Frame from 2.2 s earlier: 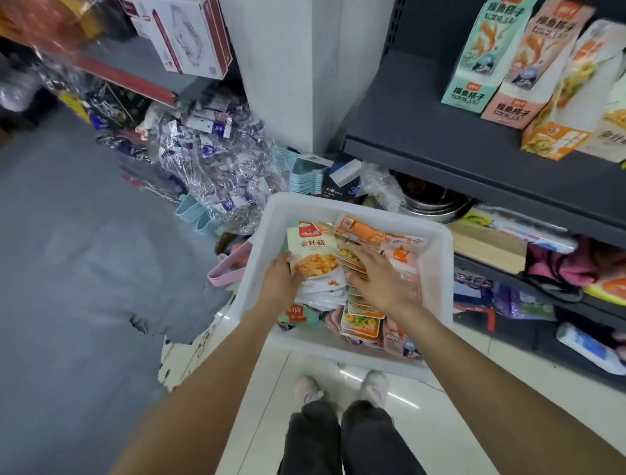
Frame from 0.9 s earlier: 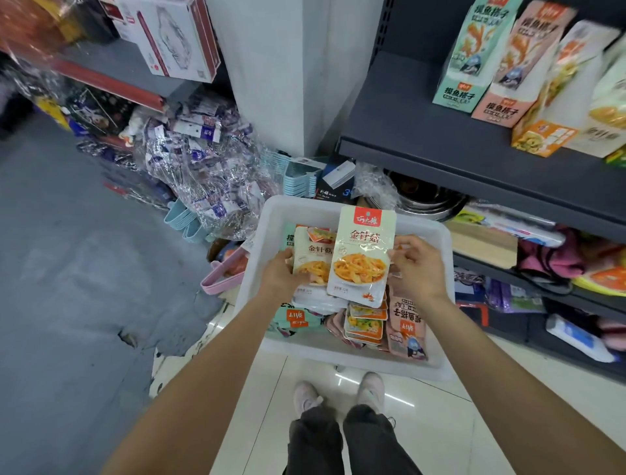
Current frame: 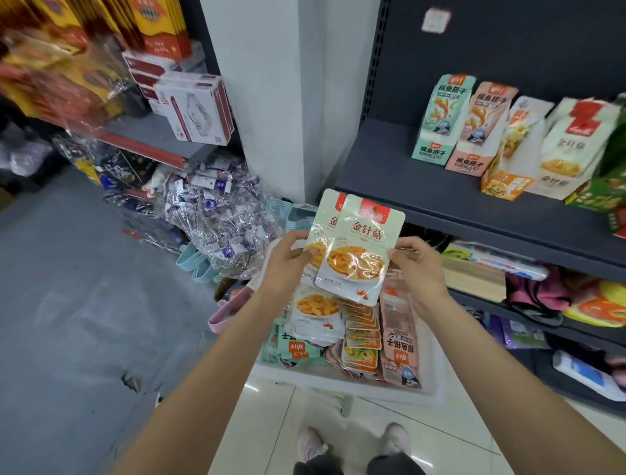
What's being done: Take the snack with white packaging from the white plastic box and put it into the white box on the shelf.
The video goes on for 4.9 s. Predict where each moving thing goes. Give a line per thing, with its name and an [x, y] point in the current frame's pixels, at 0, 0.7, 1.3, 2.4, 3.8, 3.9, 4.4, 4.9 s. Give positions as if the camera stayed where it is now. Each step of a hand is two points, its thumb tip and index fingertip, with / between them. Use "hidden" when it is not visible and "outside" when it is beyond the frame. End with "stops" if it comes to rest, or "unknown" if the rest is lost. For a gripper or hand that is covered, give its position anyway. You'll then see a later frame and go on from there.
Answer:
white enoki mushroom snack packet: [359, 249] [570, 206] [620, 127] [582, 148] [574, 153] stops
left hand: [315, 249]/[318, 238] [558, 186]/[554, 183] [602, 113]/[605, 103] [582, 111]/[584, 105] [490, 241]/[486, 235] [449, 271]/[449, 267] [310, 303]/[304, 294] [306, 306]/[296, 299]
right hand: [391, 250]/[388, 244] [619, 205]/[621, 201] outside outside [537, 230]/[520, 222] [498, 256]/[481, 252] [356, 298]/[351, 279] [340, 305]/[341, 282]

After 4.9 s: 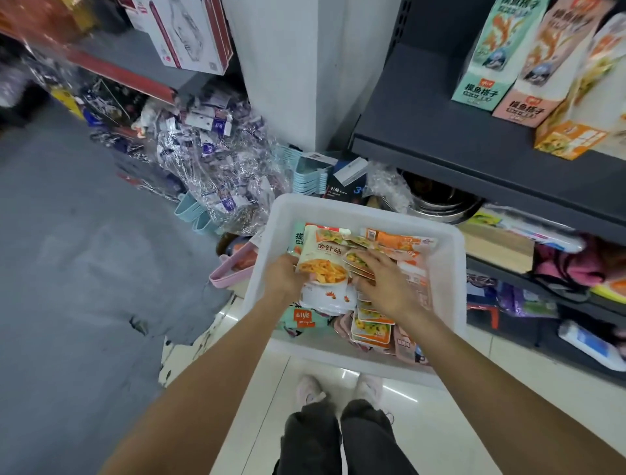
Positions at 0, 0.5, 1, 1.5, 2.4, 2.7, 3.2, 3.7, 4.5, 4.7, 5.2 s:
white enoki mushroom snack packet: [324, 262] [319, 244] [372, 250] [359, 241] outside outside outside outside outside outside outside
white enoki mushroom snack packet: hidden hidden [325, 264] [299, 247] outside outside outside hidden hidden hidden hidden
left hand: [314, 273]/[303, 265] [308, 254]/[297, 248] [324, 280]/[307, 265] [284, 257]/[277, 241] outside outside outside outside outside outside outside
right hand: [352, 276]/[355, 248] [342, 245]/[341, 235] [382, 250]/[383, 240] [374, 243]/[372, 234] outside outside outside outside outside outside outside

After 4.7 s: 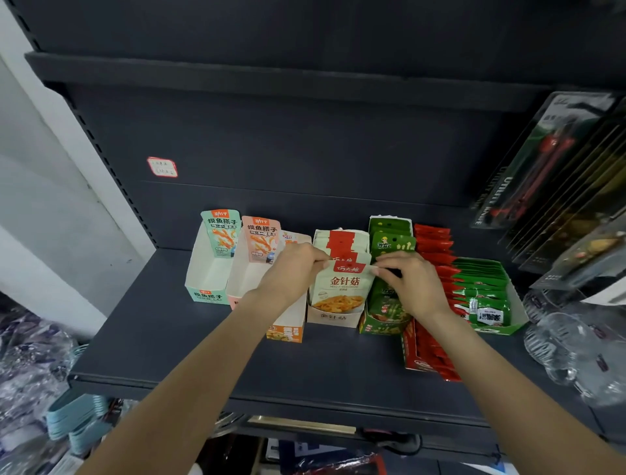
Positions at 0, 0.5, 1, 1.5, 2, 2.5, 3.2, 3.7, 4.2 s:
left hand: [327, 260]/[332, 255] [324, 258]/[327, 255] [326, 273]/[327, 266] [322, 270]/[329, 252] [252, 363]/[253, 339] outside outside outside outside
right hand: [373, 271]/[371, 265] [372, 265]/[369, 261] [363, 275]/[361, 265] [364, 271]/[362, 259] [303, 361]/[299, 340] outside outside outside outside

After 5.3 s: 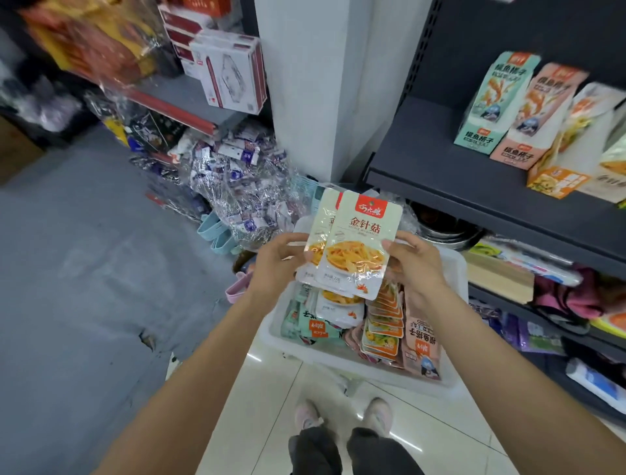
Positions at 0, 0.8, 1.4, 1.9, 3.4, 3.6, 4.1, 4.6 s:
white enoki mushroom snack packet: [358, 245] outside outside outside outside outside stops
left hand: [312, 253]/[312, 239] outside outside outside outside outside outside [428, 306]/[428, 301]
right hand: [384, 242]/[384, 235] outside outside outside outside outside outside [475, 289]/[465, 290]

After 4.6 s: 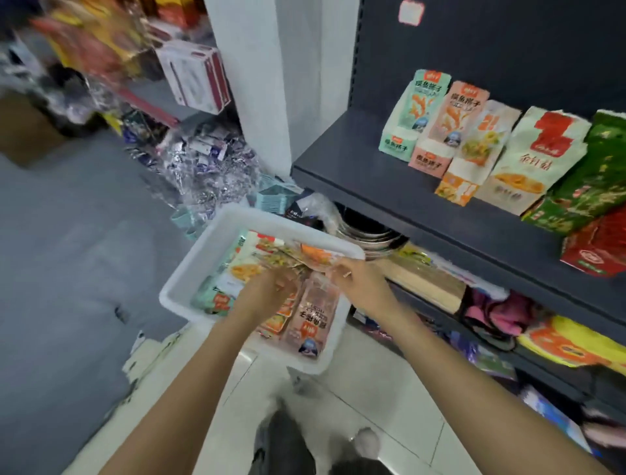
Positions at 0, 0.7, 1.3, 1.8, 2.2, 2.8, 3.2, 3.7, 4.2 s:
white enoki mushroom snack packet: [249, 266] [249, 266] [237, 259] [247, 235] [268, 252] [251, 242] [288, 202] [500, 175] [625, 97]
white enoki mushroom snack packet: hidden hidden [208, 259] [208, 259] [231, 254] [191, 241] [237, 171] hidden hidden
left hand: [290, 283]/[297, 280] [238, 271]/[232, 246] [220, 258]/[224, 244] [227, 248]/[222, 234] [238, 278]/[234, 264] [202, 251]/[203, 235] [250, 202]/[248, 180] [461, 176]/[473, 164] [549, 113]/[541, 103]
right hand: [330, 271]/[329, 273] [259, 267]/[277, 247] [263, 262]/[276, 253] [265, 238]/[268, 231] [283, 252]/[286, 243] [269, 242]/[269, 236] [311, 210]/[313, 204] [528, 179]/[540, 165] outside

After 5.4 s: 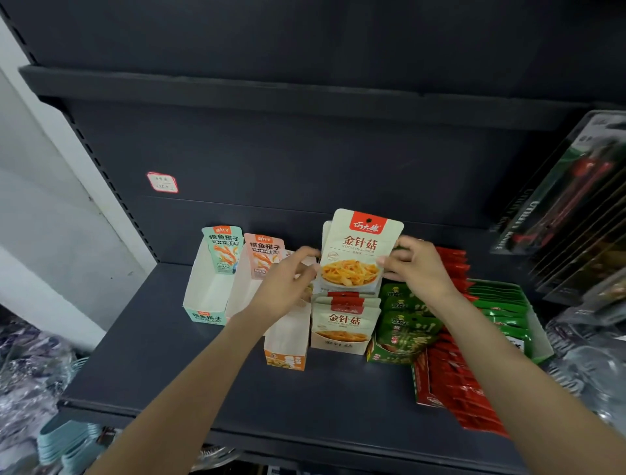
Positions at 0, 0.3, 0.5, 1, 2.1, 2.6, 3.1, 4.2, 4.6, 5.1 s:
white enoki mushroom snack packet: [357, 257] [349, 261] [345, 261] [349, 266] [348, 263] [348, 263] hidden hidden hidden hidden
left hand: [318, 264]/[323, 253] [324, 257]/[318, 250] [317, 250]/[313, 249] [324, 259]/[328, 250] [298, 278]/[300, 267] outside outside outside outside outside
right hand: [376, 258]/[376, 248] [371, 258]/[369, 247] [365, 260]/[364, 250] [371, 260]/[367, 255] [353, 284]/[342, 271] outside outside outside outside outside

